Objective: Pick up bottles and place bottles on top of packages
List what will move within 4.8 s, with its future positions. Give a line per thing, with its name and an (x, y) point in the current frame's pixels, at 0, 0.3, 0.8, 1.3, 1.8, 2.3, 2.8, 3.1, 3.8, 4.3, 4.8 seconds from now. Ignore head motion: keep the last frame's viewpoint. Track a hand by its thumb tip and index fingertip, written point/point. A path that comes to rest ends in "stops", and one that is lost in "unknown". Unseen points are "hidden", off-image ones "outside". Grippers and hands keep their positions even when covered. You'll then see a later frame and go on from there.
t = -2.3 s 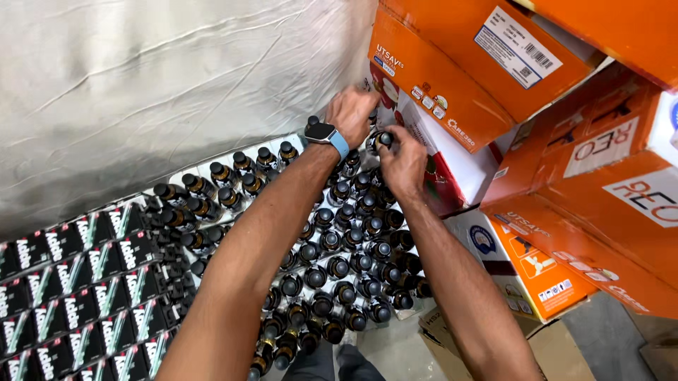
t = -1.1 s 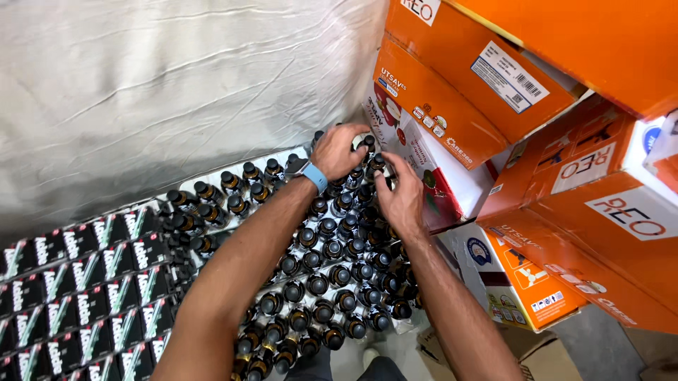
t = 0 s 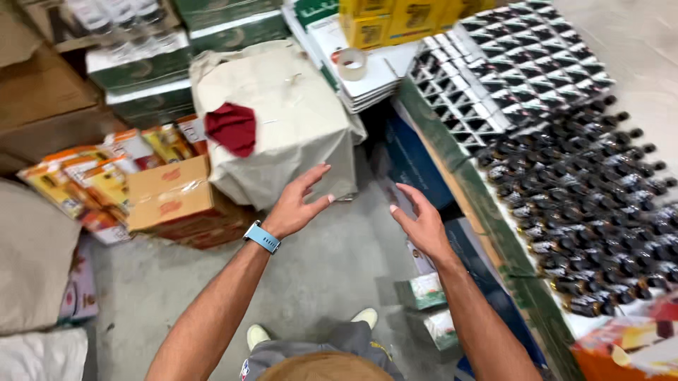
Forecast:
small black-capped drink bottle: hidden hidden outside outside outside outside outside outside (167, 234) (353, 198) (480, 184)
small black-capped drink bottle: hidden hidden outside outside outside outside outside outside (216, 243) (390, 239) (505, 234)
left hand: (331, 199)/(329, 168) (146, 270)/(130, 227) outside outside outside outside outside outside (162, 189)/(182, 215) (377, 162)/(384, 193) (505, 163)/(506, 177)
right hand: (393, 210)/(398, 184) (222, 232)/(221, 196) outside outside outside outside outside outside (232, 210)/(224, 204) (431, 223)/(403, 209) (536, 232)/(527, 221)

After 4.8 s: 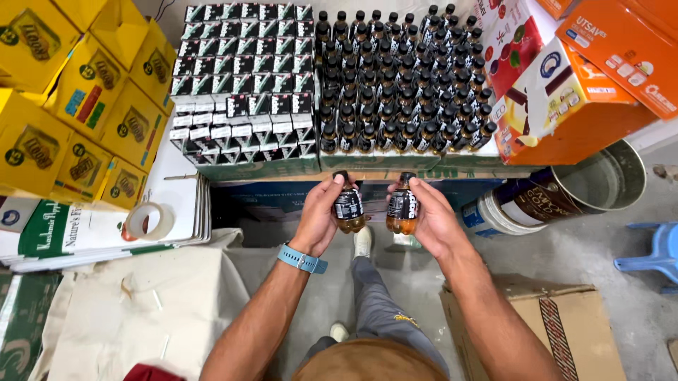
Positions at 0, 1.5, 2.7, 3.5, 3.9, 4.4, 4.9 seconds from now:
small black-capped drink bottle: (347, 204) (478, 10) (464, 18) stops
small black-capped drink bottle: (402, 205) (494, 8) (502, 64) (501, 104) (494, 119) (489, 113) (489, 113)
left hand: (339, 177)/(352, 180) (478, 14)/(471, 12) (475, 16)/(478, 11) (480, 108)/(483, 108) (473, 110)/(481, 110) (483, 97)/(486, 95) (400, 66)/(403, 53)
right hand: (411, 182)/(397, 179) (493, 16)/(507, 3) (502, 75)/(516, 71) (499, 115)/(511, 102) (492, 126)/(503, 115) (505, 112)/(513, 101) (428, 65)/(429, 50)

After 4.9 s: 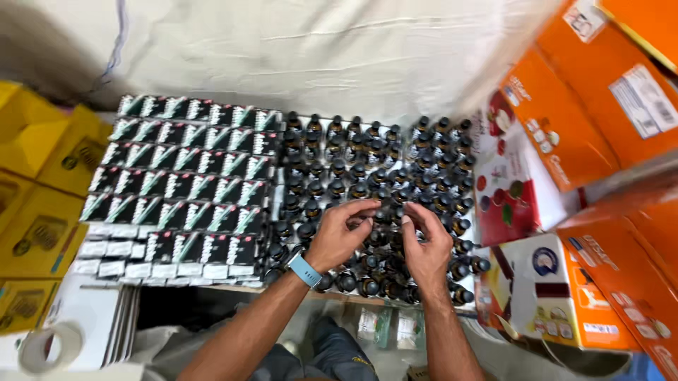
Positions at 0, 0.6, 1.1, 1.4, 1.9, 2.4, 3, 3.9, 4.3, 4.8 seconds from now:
left hand: (371, 221)/(378, 204) outside outside outside unknown
right hand: (406, 219)/(409, 204) outside outside outside unknown

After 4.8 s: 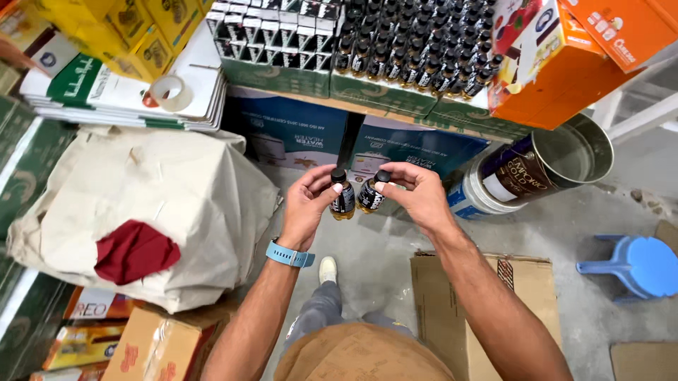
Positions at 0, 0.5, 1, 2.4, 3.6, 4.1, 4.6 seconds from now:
small black-capped drink bottle: (341, 196) (406, 143) (463, 121) (494, 50) (485, 63) (486, 51) (486, 51)
small black-capped drink bottle: (372, 192) (449, 135) (492, 89) hidden (485, 81) stops
left hand: (344, 188)/(336, 163) (409, 142)/(406, 124) (466, 128)/(469, 115) (498, 56)/(502, 43) (489, 64)/(490, 60) (492, 36)/(494, 28) (395, 62)/(393, 51)
right hand: (375, 189)/(380, 166) (454, 135)/(460, 123) (500, 92)/(497, 88) (497, 85)/(500, 78) (479, 93)/(479, 88) (472, 89)/(473, 83) (404, 88)/(400, 79)

